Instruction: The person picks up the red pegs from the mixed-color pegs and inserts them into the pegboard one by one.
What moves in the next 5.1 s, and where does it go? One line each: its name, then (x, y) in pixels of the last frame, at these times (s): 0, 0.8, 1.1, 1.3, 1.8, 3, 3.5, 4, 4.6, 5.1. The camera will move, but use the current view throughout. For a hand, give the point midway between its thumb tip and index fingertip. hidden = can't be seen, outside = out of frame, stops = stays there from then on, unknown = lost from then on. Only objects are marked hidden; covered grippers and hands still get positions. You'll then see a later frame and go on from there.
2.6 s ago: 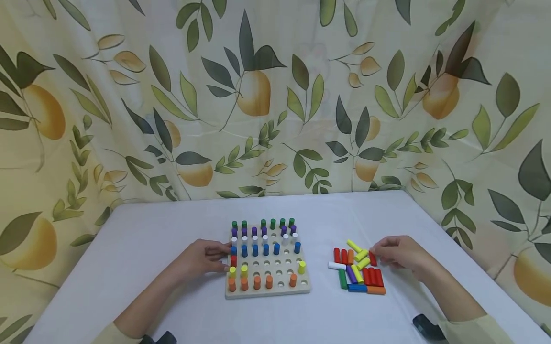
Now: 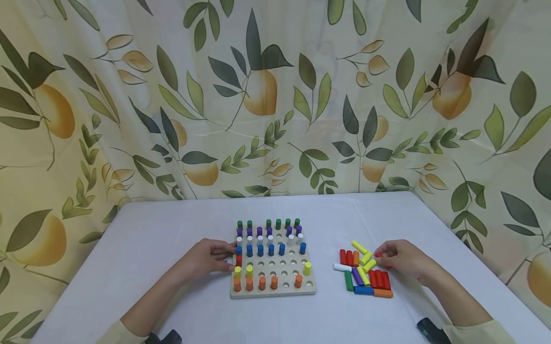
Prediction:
red peg: (380, 257) (382, 253) (381, 250) (380, 247) (378, 246) (372, 239) (371, 238) (367, 237) (359, 236) (354, 236)
right hand: (384, 257) (385, 250) (383, 247) (383, 248) (381, 247) (375, 240) (372, 237) (370, 237) (361, 235) (357, 235)

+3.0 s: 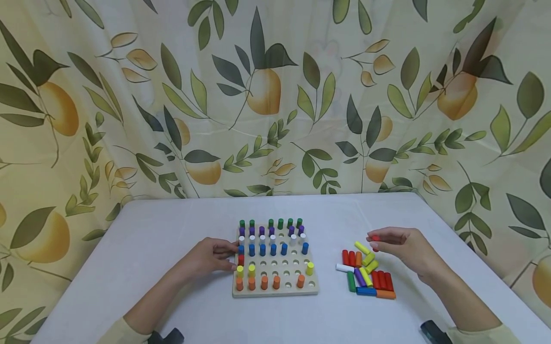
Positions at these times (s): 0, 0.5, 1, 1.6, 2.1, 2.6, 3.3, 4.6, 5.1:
red peg: (375, 240) (374, 239) (370, 237) (361, 237) (357, 237) (350, 238) (348, 238) (327, 240) (321, 242)
right hand: (378, 241) (375, 238) (373, 237) (364, 236) (360, 236) (354, 236) (352, 236) (331, 239) (323, 240)

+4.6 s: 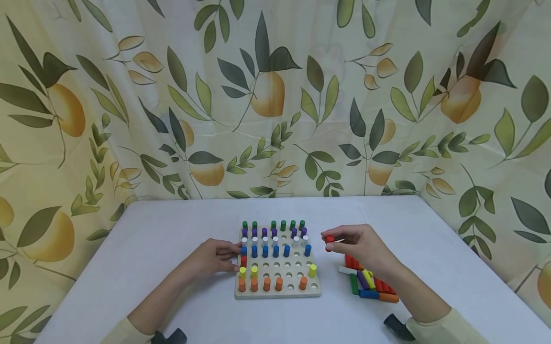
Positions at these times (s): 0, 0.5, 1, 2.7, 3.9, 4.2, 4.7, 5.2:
red peg: (330, 242) (324, 244) (322, 241) (302, 243) (287, 242) (282, 244) (277, 247) (272, 242)
right hand: (334, 241) (326, 242) (326, 240) (306, 243) (292, 241) (287, 246) (282, 247) (279, 241)

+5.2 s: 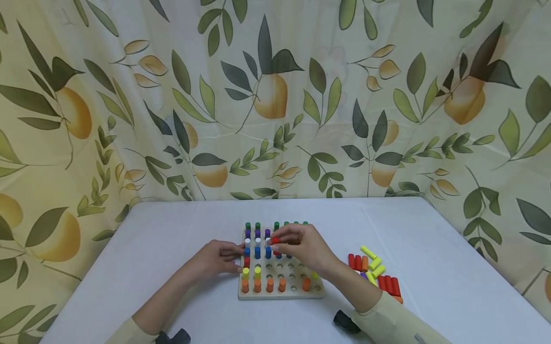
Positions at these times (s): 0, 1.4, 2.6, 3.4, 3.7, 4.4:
red peg: (275, 243) (262, 245) (258, 249) (259, 257) stops
right hand: (282, 242) (269, 244) (264, 249) (265, 257) stops

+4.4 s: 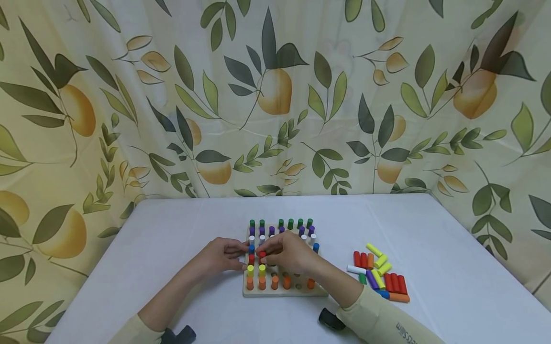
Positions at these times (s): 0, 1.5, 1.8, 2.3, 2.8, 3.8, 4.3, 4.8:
right hand: (270, 256) (271, 257) (271, 256) (273, 254) (277, 246) (294, 235) (310, 223) (317, 226)

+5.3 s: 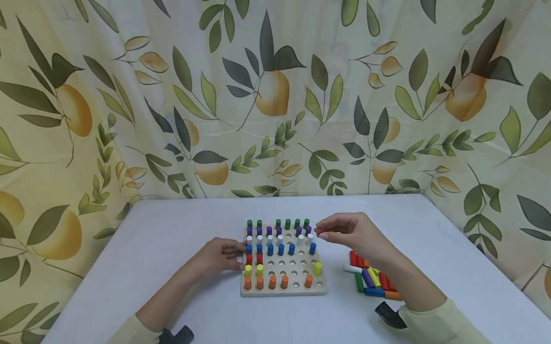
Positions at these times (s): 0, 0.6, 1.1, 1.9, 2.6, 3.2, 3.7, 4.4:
right hand: (327, 231) (335, 234) (339, 236) (347, 243) (360, 248) (380, 253) (389, 260) (395, 265)

